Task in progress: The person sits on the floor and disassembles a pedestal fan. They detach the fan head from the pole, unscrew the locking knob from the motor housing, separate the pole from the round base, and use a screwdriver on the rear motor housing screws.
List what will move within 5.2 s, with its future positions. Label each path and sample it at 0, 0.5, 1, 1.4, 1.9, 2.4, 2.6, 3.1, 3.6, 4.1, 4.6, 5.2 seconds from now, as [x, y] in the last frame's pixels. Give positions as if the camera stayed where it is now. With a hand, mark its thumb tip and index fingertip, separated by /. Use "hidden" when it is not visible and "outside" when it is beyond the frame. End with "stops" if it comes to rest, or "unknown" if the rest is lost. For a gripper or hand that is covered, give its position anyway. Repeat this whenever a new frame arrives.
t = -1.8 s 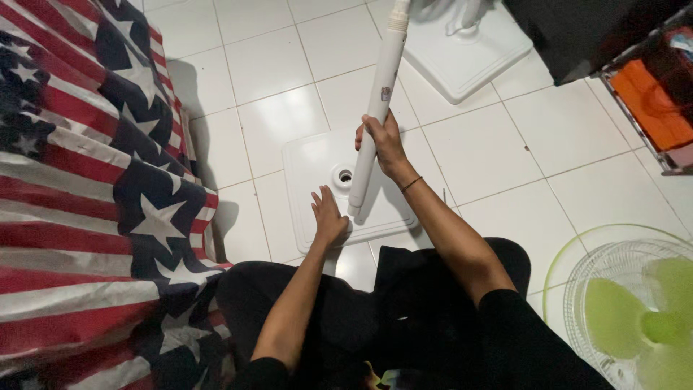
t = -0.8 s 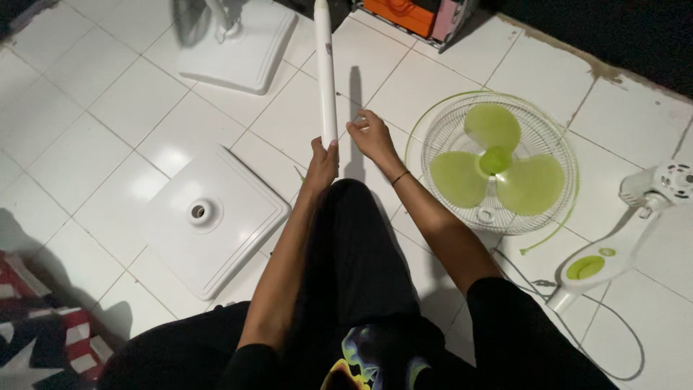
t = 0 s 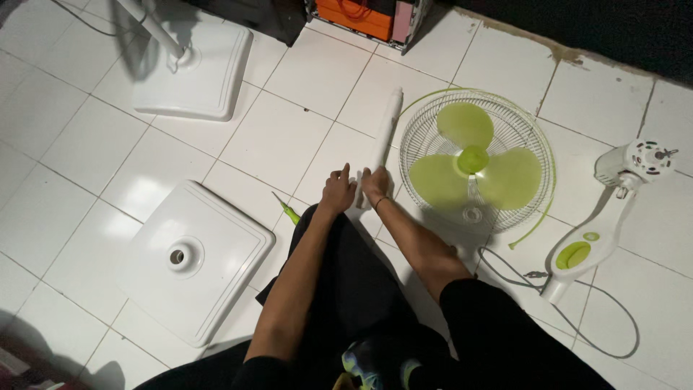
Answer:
square white fan base with grey underside: [193, 262] [193, 262] [193, 262] [193, 262] [193, 262] [193, 262] [193, 262] [197, 255] [198, 255] [190, 256] [160, 292] [149, 297]
left hand: [356, 185]/[347, 163] [356, 186]/[350, 168] [368, 197]/[365, 179] [368, 194]/[363, 177] [340, 178]/[336, 166] [251, 207]/[245, 197] [232, 239]/[222, 231] [208, 311]/[178, 321] [197, 312]/[171, 341] [172, 325]/[159, 342] [98, 361]/[91, 380] [28, 362]/[53, 382]
right hand: [364, 167]/[375, 169] [375, 174]/[392, 172] [375, 172]/[388, 176] [377, 173]/[389, 177] [347, 176]/[375, 168] [269, 180]/[281, 149] [248, 207]/[253, 174] [246, 246]/[253, 218] [251, 249]/[269, 230] [239, 246]/[263, 223] [212, 282]/[202, 239] [176, 245]/[172, 213]

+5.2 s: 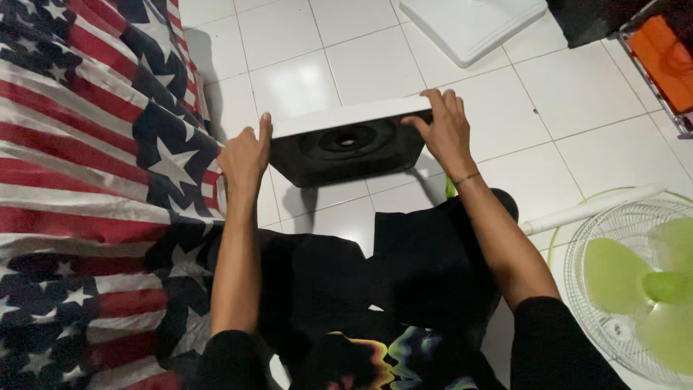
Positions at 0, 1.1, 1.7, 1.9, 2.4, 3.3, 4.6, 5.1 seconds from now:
square white fan base with grey underside: [346, 141] [347, 146] [348, 143] [348, 143] [346, 141] [334, 137] stops
green screwdriver: [449, 186] [449, 186] [449, 186] [449, 186] [440, 169] [438, 170] [416, 178] [417, 177]
left hand: [267, 118]/[255, 143] [285, 140]/[286, 145] [290, 147]/[289, 140] [290, 151]/[288, 144] [375, 195]/[362, 167] [376, 185]/[364, 176] [384, 184]/[378, 171] [384, 183]/[378, 171]
right hand: [402, 121]/[423, 95] [400, 135]/[414, 122] [399, 135]/[408, 122] [400, 135]/[406, 126] [438, 168]/[443, 168] [438, 175]/[451, 177] [423, 176]/[428, 184] [425, 177]/[428, 185]

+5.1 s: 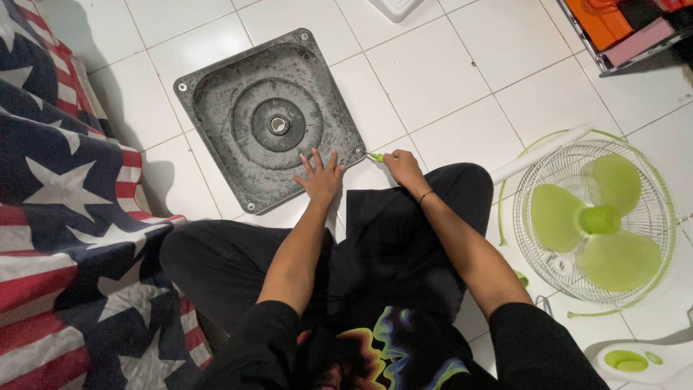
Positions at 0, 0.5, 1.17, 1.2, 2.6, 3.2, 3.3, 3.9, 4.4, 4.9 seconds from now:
green screwdriver: [378, 157] [379, 160] [374, 156] [374, 154] [373, 142] stops
right hand: [386, 155]/[390, 162] [379, 161]/[386, 163] [373, 155]/[384, 159] [373, 153]/[384, 159] [366, 141]/[377, 136] [368, 144]/[377, 146] [367, 143]/[372, 136] [362, 143]/[371, 135] [366, 141]/[376, 146] [371, 137]/[382, 146]

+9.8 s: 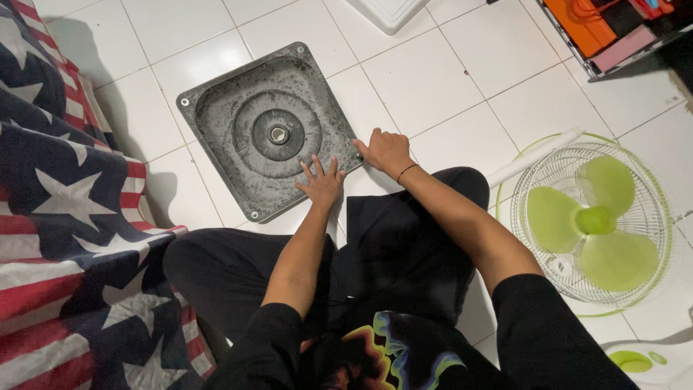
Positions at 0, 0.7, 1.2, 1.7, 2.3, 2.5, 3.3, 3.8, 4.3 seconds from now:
right hand: [356, 146]/[378, 147] [360, 146]/[377, 150] [366, 150]/[377, 141] [358, 148]/[368, 137] [366, 152]/[374, 139] [362, 147]/[376, 151] [367, 153]/[376, 151] [365, 152]/[377, 155] [366, 149]/[378, 144]

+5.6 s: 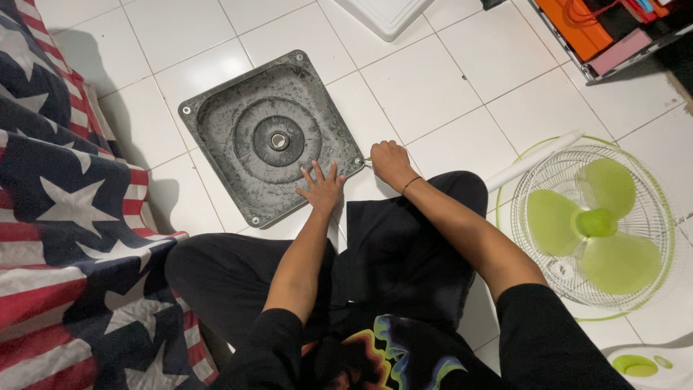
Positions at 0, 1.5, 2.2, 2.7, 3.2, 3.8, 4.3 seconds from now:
small silver screw: [358, 161] [354, 153] [354, 153] [354, 153] [354, 153] [336, 162] [346, 164]
left hand: [342, 176]/[334, 162] [337, 169]/[330, 160] [337, 148]/[348, 145] [332, 162]/[334, 157] [329, 163]/[329, 157] [337, 164]/[333, 155] [346, 163]/[341, 143]
right hand: [379, 158]/[380, 158] [389, 168]/[387, 167] [378, 178]/[375, 178] [384, 174]/[388, 168] [381, 174]/[385, 170] [382, 176]/[384, 172] [386, 178]/[385, 173]

